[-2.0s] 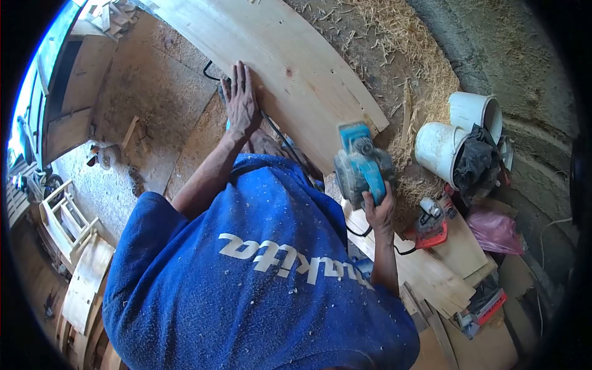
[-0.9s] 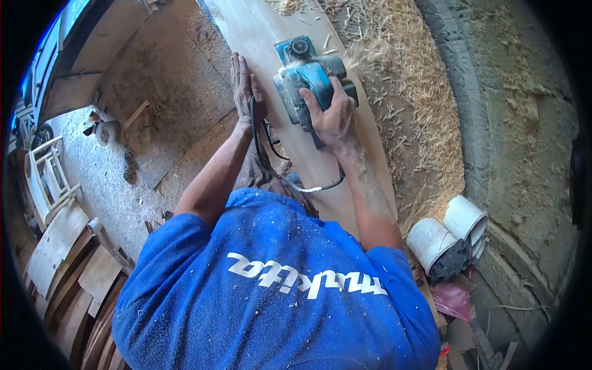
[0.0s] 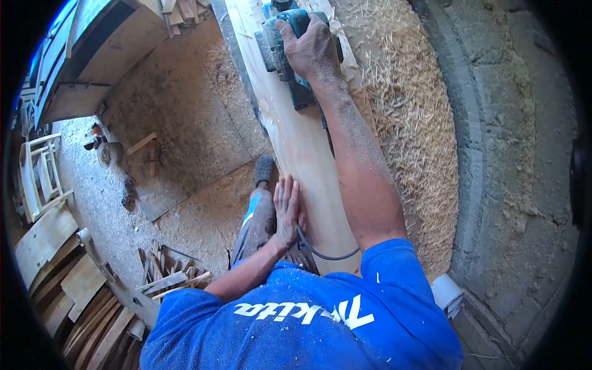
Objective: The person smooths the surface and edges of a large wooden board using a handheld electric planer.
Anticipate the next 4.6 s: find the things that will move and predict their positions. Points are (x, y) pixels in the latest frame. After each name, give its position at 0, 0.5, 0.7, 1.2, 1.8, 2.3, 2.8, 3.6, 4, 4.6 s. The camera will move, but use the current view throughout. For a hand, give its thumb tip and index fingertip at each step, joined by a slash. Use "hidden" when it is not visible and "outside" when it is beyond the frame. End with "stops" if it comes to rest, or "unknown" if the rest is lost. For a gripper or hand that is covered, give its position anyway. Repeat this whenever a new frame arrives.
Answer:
teal electric hand planer with cord: (294, 44) outside outside (335, 176) (367, 328) (376, 316) (382, 279) (363, 154) (361, 152) (349, 110)
left hand: (303, 209)/(295, 182) (280, 205)/(280, 178) (249, 184)/(238, 159) (173, 199)/(157, 187) (341, 269)/(347, 257) (336, 255)/(343, 242) (317, 199)/(316, 178) (316, 205)/(316, 180) (316, 207)/(317, 184) (280, 104)/(270, 83)
right hand: (276, 25)/(301, 24) outside outside (338, 189)/(351, 166) (363, 338)/(370, 332) (372, 328)/(378, 317) (377, 291)/(383, 279) (357, 151)/(370, 137) (356, 146)/(371, 131) (343, 106)/(354, 100)

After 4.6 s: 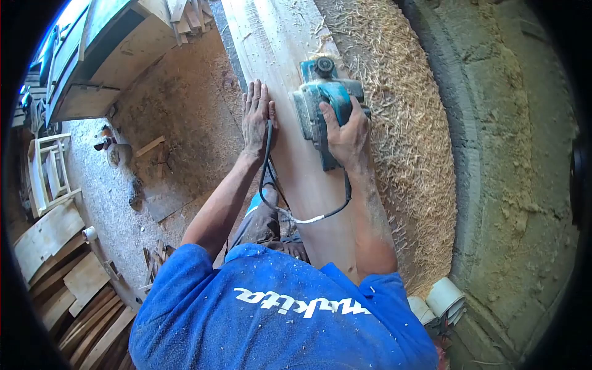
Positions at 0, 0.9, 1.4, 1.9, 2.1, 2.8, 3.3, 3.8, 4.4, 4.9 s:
teal electric hand planer with cord: (329, 106) outside outside (235, 10) outside (256, 43) (371, 284) (376, 300) (363, 279) (365, 282)
left hand: (272, 105)/(264, 86) (266, 103)/(263, 87) (256, 106)/(235, 87) (263, 124)/(245, 110) (260, 123)/(244, 109) (205, 175)/(194, 165) (365, 283)/(361, 271) (402, 295)/(389, 284) (395, 266)/(381, 260) (395, 268)/(382, 260)
right hand: (322, 103)/(336, 98) outside outside (229, 6)/(247, 5) outside (255, 37)/(270, 33) (389, 271)/(380, 267) (405, 313)/(411, 310) (415, 316)/(418, 309) (417, 309)/(417, 301)

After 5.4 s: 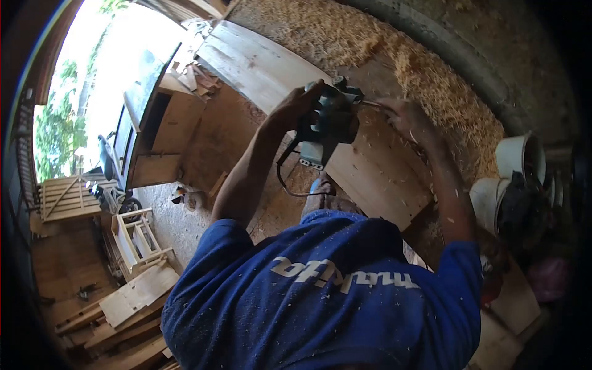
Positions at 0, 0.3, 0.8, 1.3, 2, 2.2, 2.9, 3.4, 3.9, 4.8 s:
teal electric hand planer with cord: (328, 120) (327, 118) (326, 120) (322, 115) (372, 131) (369, 133) (419, 190) (435, 212) (400, 149) (292, 63)
thin wooden stick: (372, 104) (407, 112) (377, 108) (417, 130) (460, 159) (470, 167) (470, 167) (470, 167) (470, 167) hidden
left hand: (320, 82)/(325, 97) (318, 81)/(320, 97) (325, 84)/(323, 98) (312, 77)/(314, 91) (370, 110)/(378, 117) (376, 123)/(376, 124) (310, 164)/(308, 165) (334, 138)/(330, 122) (314, 122)/(310, 108) (264, 91)/(257, 82)
right hand: (392, 109)/(383, 98) (426, 128)/(422, 118) (396, 115)/(387, 107) (420, 193)/(418, 183) (385, 159)/(394, 141) (362, 147)/(370, 133) (420, 199)/(433, 189) (437, 227)/(446, 220) (404, 164)/(410, 152) (290, 63)/(299, 54)

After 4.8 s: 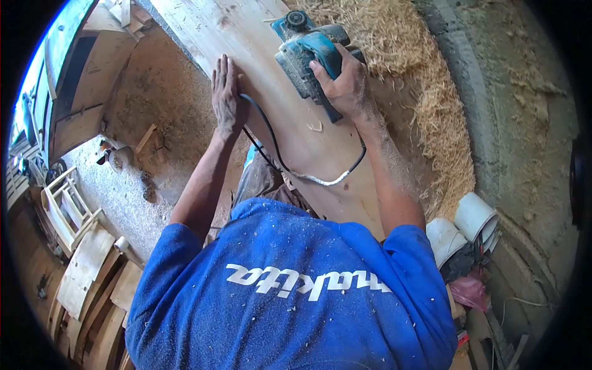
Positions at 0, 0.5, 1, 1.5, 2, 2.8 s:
teal electric hand planer with cord: (313, 60) outside outside outside outside (437, 207)
left hand: (240, 78)/(230, 59) (227, 70)/(220, 51) (229, 76)/(221, 52) (228, 77)/(231, 54) (193, 137)/(188, 114) (265, 212)/(272, 199)
right hand: (312, 63)/(326, 47) outside outside outside outside (437, 208)/(445, 202)

